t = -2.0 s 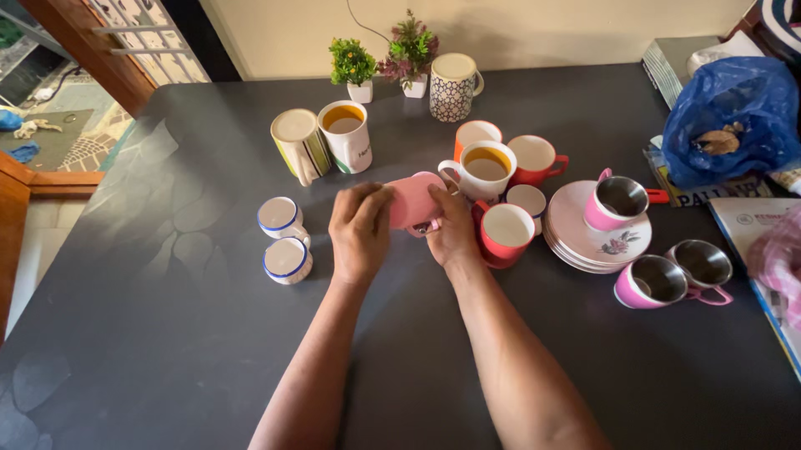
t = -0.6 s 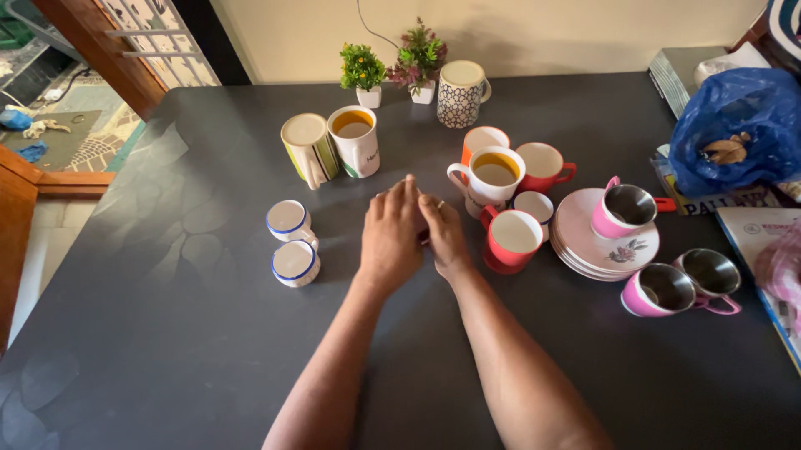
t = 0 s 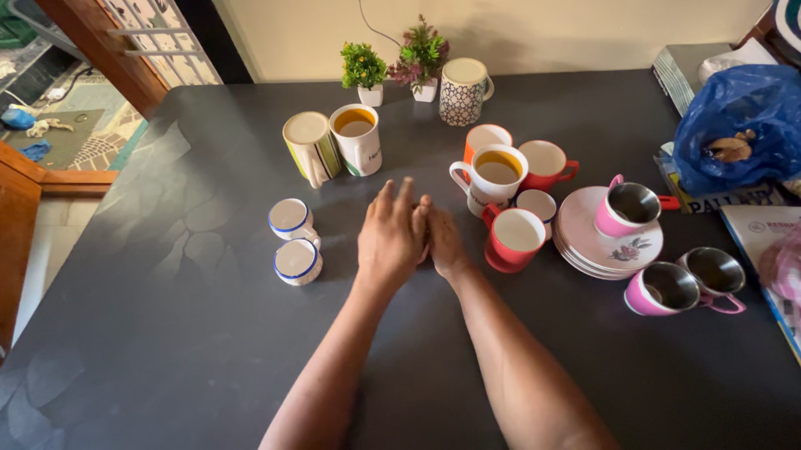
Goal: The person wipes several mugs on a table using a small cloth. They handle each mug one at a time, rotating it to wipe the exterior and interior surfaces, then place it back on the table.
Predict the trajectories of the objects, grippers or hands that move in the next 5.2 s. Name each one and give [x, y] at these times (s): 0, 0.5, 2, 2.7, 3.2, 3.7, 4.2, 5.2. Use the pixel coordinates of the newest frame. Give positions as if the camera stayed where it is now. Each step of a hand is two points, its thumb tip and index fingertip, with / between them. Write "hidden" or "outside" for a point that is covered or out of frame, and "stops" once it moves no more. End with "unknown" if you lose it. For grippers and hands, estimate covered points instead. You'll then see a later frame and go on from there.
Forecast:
pink textured plastic mug: [414, 229] [415, 247] [417, 211] [428, 210] [424, 226] [421, 221] [418, 217] [426, 211]
left hand: [418, 209]/[407, 182] [390, 197]/[397, 192] [355, 190]/[354, 171] [454, 224]/[439, 221] [443, 256]/[443, 228] [444, 244]/[447, 224] [426, 206]/[430, 217] [461, 227]/[450, 209]
right hand: [430, 201]/[415, 227] [431, 195]/[431, 220] [465, 192]/[427, 191] [463, 190]/[443, 189] [446, 202]/[434, 201] [445, 199]/[429, 193] [455, 198]/[426, 183] [458, 186]/[427, 179]

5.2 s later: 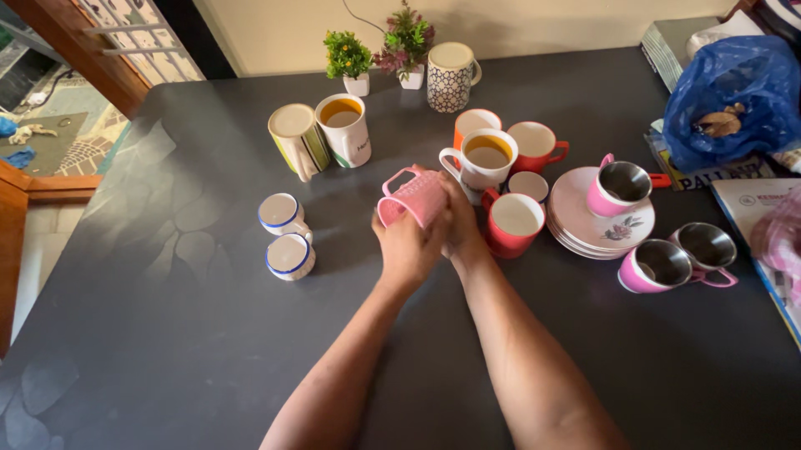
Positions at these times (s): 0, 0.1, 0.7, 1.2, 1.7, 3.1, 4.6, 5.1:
pink textured plastic mug: [413, 200] [417, 200] [426, 193] [411, 207] [421, 209] [433, 177] [470, 166] [470, 166]
white and green Herbalife mug: [344, 130] [344, 130] [344, 130] [344, 130] [344, 130] [344, 130] [334, 134] [355, 164]
small pale cloth: hidden hidden hidden hidden hidden [408, 214] [360, 178] [378, 207]
white mug with yellow interior: [486, 160] [486, 160] [486, 160] [486, 160] [486, 160] [489, 155] [525, 141] [525, 141]
left hand: [448, 214]/[437, 197] [442, 225]/[439, 198] [446, 218]/[431, 222] [434, 233]/[434, 210] [443, 232]/[444, 211] [421, 223]/[404, 175] [369, 174]/[338, 160] [388, 206]/[366, 192]
right hand: [443, 174]/[412, 168] [448, 171]/[416, 172] [464, 167]/[438, 165] [441, 183]/[416, 181] [448, 178]/[412, 181] [424, 195]/[441, 153] [422, 219]/[474, 194] [401, 201]/[413, 164]

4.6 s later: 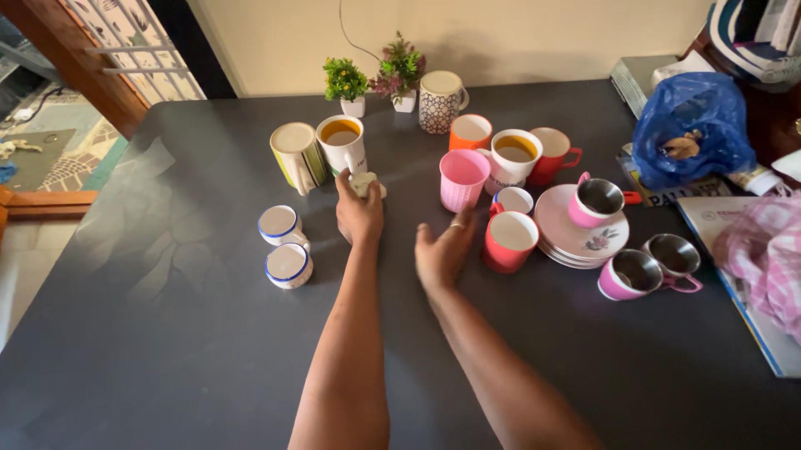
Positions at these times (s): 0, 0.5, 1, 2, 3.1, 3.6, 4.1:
white and green Herbalife mug: [343, 145] [364, 172] [374, 195] [389, 199] [392, 196] [392, 206] [385, 194]
small pale cloth: [365, 186] [383, 212] [327, 197] hidden [393, 169] [398, 170] [402, 171]
left hand: [374, 183]/[346, 169] [392, 211]/[372, 198] [333, 199]/[309, 184] [357, 195]/[364, 202] [413, 211]/[420, 173] [362, 192]/[371, 185] [418, 218]/[428, 177]
right hand: [423, 224]/[471, 202] [406, 205]/[416, 173] [399, 203]/[403, 176] [411, 198]/[408, 186] [417, 196]/[412, 181] [410, 202]/[404, 190] [431, 186]/[413, 173]

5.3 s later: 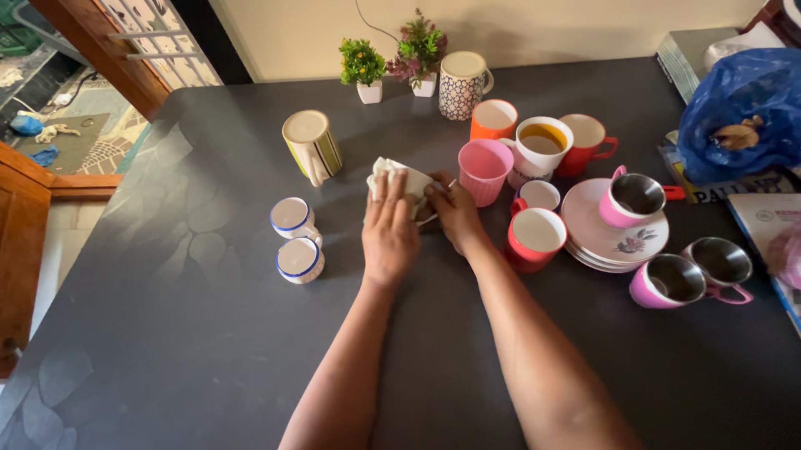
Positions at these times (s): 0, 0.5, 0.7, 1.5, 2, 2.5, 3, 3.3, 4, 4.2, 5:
white and green Herbalife mug: [407, 195] [404, 204] [404, 220] [428, 185] [436, 190] [433, 191] [423, 207] [414, 220] [423, 208] [426, 199] [430, 187]
small pale cloth: [382, 174] [375, 196] [383, 192] [423, 173] [411, 194] [400, 211] hidden hidden hidden [411, 175] [421, 184]
left hand: [403, 210]/[409, 196] [391, 202]/[383, 181] [384, 222]/[404, 194] [457, 221]/[460, 178] [445, 213]/[414, 171] [433, 216]/[389, 196] [394, 191]/[361, 174] [377, 188]/[387, 174] [426, 210]/[399, 166] [436, 214]/[428, 173] [428, 222]/[432, 185]
right hand: [427, 187]/[421, 184] [434, 194]/[426, 187] [432, 194]/[424, 187] [466, 177]/[430, 163] [452, 181]/[424, 172] [436, 182]/[427, 172] [436, 188]/[414, 181] [422, 199]/[408, 190] [439, 181]/[409, 182] [447, 185]/[422, 179] [464, 176]/[429, 177]

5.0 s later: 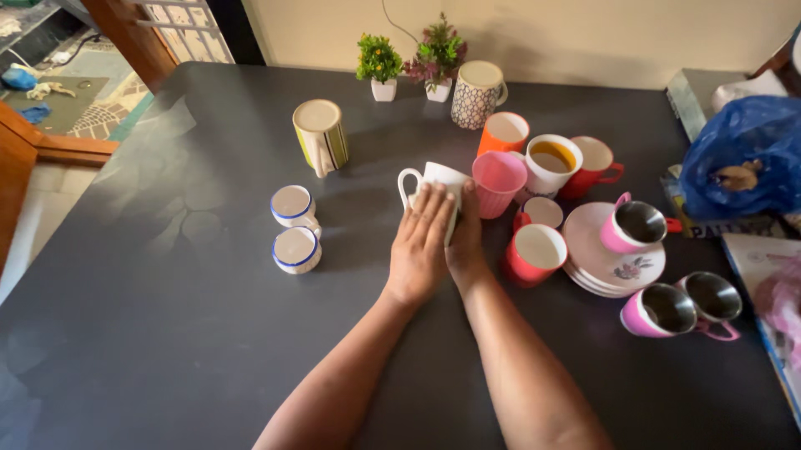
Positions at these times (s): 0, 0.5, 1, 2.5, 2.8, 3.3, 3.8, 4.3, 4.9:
white and green Herbalife mug: [439, 194] [424, 206] [417, 205] [446, 203] [435, 213] [423, 215] [443, 210] [427, 187] [452, 219]
small pale cloth: [436, 190] [379, 196] [440, 188] [417, 197] [411, 191] [404, 185] [409, 206] [406, 205] [433, 218]
left hand: [437, 229]/[447, 193] [380, 195]/[375, 178] [468, 248]/[455, 190] [414, 218]/[408, 198] [414, 203]/[405, 181] [410, 199]/[397, 169] [408, 202]/[428, 208] [435, 212]/[395, 180] [454, 227]/[421, 179]
right hand: [475, 187]/[439, 184] [465, 182]/[427, 179] [467, 195]/[434, 176] [491, 186]/[440, 180] [476, 186]/[441, 176] [457, 190]/[424, 188] [486, 190]/[444, 186] [491, 196]/[469, 172] [468, 189]/[435, 186]

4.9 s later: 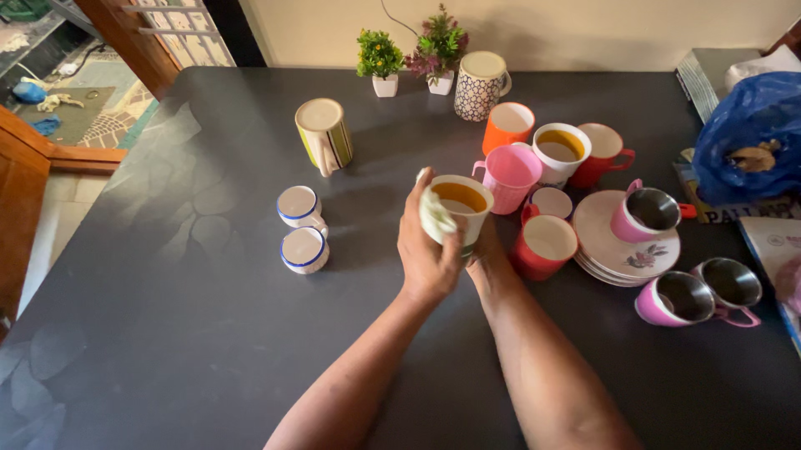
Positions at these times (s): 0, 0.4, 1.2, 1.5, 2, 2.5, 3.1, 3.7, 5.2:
white and green Herbalife mug: [457, 214] [450, 201] [411, 222] [408, 206] [431, 244] [374, 221] [394, 215] [410, 203] [426, 212]
small pale cloth: [437, 214] [435, 216] [360, 189] [368, 193] [383, 202] [303, 201] [336, 194] [363, 192] [420, 191]
left hand: [458, 222]/[423, 174] [446, 223]/[416, 183] [357, 186]/[362, 173] [424, 194]/[411, 179] [413, 195]/[402, 194] [308, 179]/[321, 187] [338, 181]/[346, 185] [372, 182]/[376, 179] [420, 195]/[410, 160]
right hand: [472, 182]/[438, 181] [481, 180]/[447, 177] [438, 187]/[427, 196] [439, 193]/[428, 194] [427, 199]/[405, 203] [414, 215]/[379, 180] [405, 218]/[415, 197] [423, 195]/[430, 173] [447, 188]/[415, 188]

